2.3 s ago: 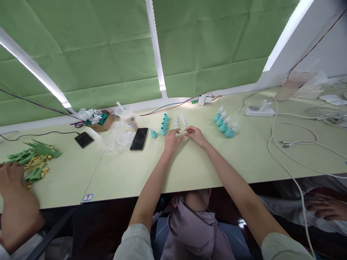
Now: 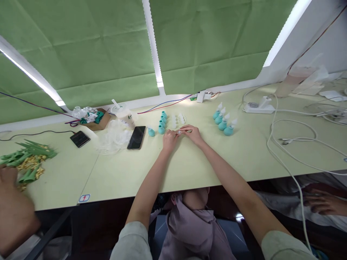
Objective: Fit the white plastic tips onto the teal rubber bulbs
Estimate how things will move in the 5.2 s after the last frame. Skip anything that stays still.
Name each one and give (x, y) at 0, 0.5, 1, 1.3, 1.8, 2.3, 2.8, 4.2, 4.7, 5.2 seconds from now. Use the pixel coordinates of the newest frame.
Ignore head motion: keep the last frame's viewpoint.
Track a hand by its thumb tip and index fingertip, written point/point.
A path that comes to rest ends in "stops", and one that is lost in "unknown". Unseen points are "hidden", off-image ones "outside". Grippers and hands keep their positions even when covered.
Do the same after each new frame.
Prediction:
teal rubber bulb: (151, 132) (151, 132) (151, 132) (151, 132) (151, 132) (151, 132) (151, 132) (150, 132) (159, 128) (176, 132)
white plastic tip: (178, 132) (173, 127) (173, 128) (174, 127) (174, 128) (176, 130) (177, 130) hidden hidden hidden
left hand: (179, 134)/(180, 132) (171, 129)/(173, 125) (171, 130)/(173, 126) (173, 130)/(174, 126) (173, 131)/(174, 127) (174, 131)/(175, 129) (175, 131)/(176, 130) (152, 132)/(148, 129) (161, 126)/(158, 124) (178, 130)/(179, 129)
right hand: (180, 131)/(179, 130) (189, 128)/(186, 126) (181, 128)/(179, 129) (184, 124)/(182, 125) (190, 122)/(185, 121) (188, 123)/(187, 119) (188, 123)/(186, 118) (186, 127)/(185, 126) (186, 127)/(186, 126) (182, 127)/(180, 125)

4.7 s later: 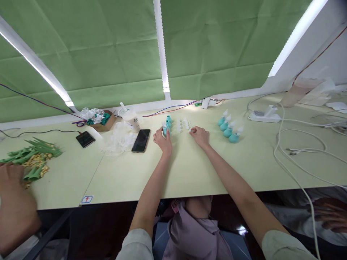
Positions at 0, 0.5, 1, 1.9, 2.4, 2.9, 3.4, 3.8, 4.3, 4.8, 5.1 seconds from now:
teal rubber bulb: (165, 131) (181, 137) (182, 137) (179, 136) (162, 131) (164, 131) (169, 131) (181, 135) (182, 135) (181, 136) (177, 136)
left hand: (167, 130)/(164, 128) (184, 134)/(184, 133) (184, 135)/(184, 132) (181, 135)/(181, 131) (163, 129)/(163, 126) (165, 129)/(164, 126) (171, 130)/(169, 126) (183, 135)/(182, 129) (185, 136)/(184, 134) (185, 136)/(182, 139) (180, 135)/(176, 137)
right hand: (191, 132)/(191, 131) (188, 131)/(186, 130) (188, 133)/(187, 132) (204, 122)/(201, 123) (184, 126)/(183, 128) (185, 128)/(185, 131) (184, 124)/(183, 125) (182, 131)/(182, 129) (185, 131)/(185, 130) (185, 131)/(183, 131) (190, 128)/(189, 127)

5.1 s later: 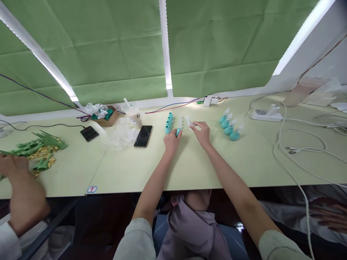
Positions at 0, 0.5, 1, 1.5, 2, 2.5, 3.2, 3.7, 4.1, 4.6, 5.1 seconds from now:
teal rubber bulb: (178, 132) (164, 130) (164, 135) stops
teal rubber bulb: (234, 135) (234, 135) (234, 135) (234, 135) (234, 135) (185, 137) (172, 129) (158, 112) (161, 116) stops
white plastic tip: (240, 128) (240, 128) (240, 128) (240, 128) (240, 127) (192, 131) (196, 130) (192, 128) (193, 129) (191, 130) (187, 136)
left hand: (180, 131)/(177, 133) (166, 130)/(164, 128) (167, 135)/(164, 133) (166, 134)/(164, 132) (162, 126)/(161, 123) (190, 138)/(190, 134) (177, 126)/(175, 123) (159, 110)/(157, 110) (161, 113)/(160, 112) (179, 121)/(180, 116) (185, 137)/(186, 140)
right hand: (191, 125)/(190, 124) (181, 132)/(180, 129) (180, 132)/(180, 129) (200, 120)/(198, 118) (240, 127)/(242, 126) (193, 132)/(191, 128) (196, 130)/(195, 127) (192, 131)/(192, 128) (192, 130)/(193, 128) (190, 132)/(192, 130) (188, 137)/(189, 135)

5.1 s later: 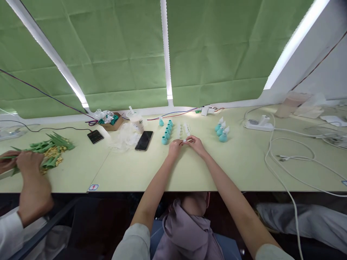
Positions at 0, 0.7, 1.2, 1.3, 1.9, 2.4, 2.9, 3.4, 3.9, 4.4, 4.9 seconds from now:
white plastic tip: (184, 142) (184, 139) (185, 139) (185, 140) (186, 139) (184, 139) (183, 138) (178, 133) (177, 135) (179, 135) (181, 136)
left hand: (183, 142)/(184, 145) (183, 140)/(185, 144) (185, 140)/(185, 144) (184, 140)/(186, 144) (184, 140)/(185, 142) (184, 141)/(184, 143) (182, 140)/(183, 141) (177, 136)/(177, 136) (177, 136)/(178, 137) (176, 138)/(179, 137) (179, 138)/(180, 138)
right hand: (185, 142)/(186, 140) (186, 139)/(185, 138) (187, 138)/(188, 138) (187, 137)/(187, 139) (188, 138)/(188, 137) (190, 137)/(191, 137) (194, 141)/(194, 140) (186, 134)/(186, 135) (184, 132)/(183, 134) (195, 133)/(194, 133) (193, 132)/(192, 132)

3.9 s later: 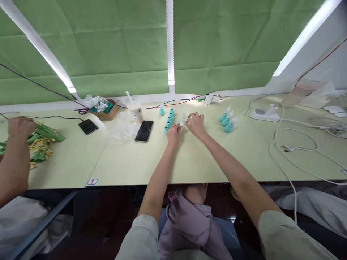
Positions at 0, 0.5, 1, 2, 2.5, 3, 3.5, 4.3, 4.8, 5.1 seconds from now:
teal rubber bulb: (162, 112) (162, 112) (162, 112) (162, 112) (162, 112) (162, 112) (161, 112) (190, 136) stops
left hand: (181, 126)/(181, 127) (179, 128)/(182, 127) (183, 128)/(183, 129) (186, 130)/(185, 132) (183, 126)/(183, 126) (171, 121)/(171, 118) (163, 110)/(160, 108) (190, 129)/(192, 132) (192, 131)/(192, 130) (192, 130)/(192, 129)
right hand: (187, 122)/(186, 124) (198, 123)/(198, 122) (196, 122)/(195, 122) (189, 131)/(185, 129) (194, 127)/(194, 128) (194, 128)/(194, 127) (198, 124)/(197, 122) (195, 128)/(195, 127) (196, 127)/(195, 129) (198, 126)/(197, 128)

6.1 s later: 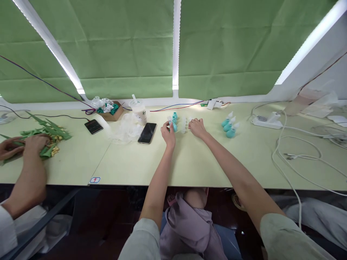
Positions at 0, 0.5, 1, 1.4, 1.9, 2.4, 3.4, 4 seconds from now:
teal rubber bulb: (170, 127) (172, 126) (187, 132) (188, 133) (180, 129) (168, 126) (164, 113) (166, 114)
left hand: (171, 123)/(170, 122) (174, 123)/(173, 121) (190, 132)/(189, 128) (191, 133)/(189, 132) (182, 127)/(180, 125) (170, 123)/(169, 123) (166, 110)/(165, 109) (167, 111)/(165, 110)
right hand: (191, 126)/(189, 129) (191, 120)/(190, 124) (192, 128)/(192, 125) (192, 130)/(191, 127) (193, 129)/(192, 126) (185, 134)/(184, 131) (191, 129)/(189, 125) (196, 126)/(193, 123)

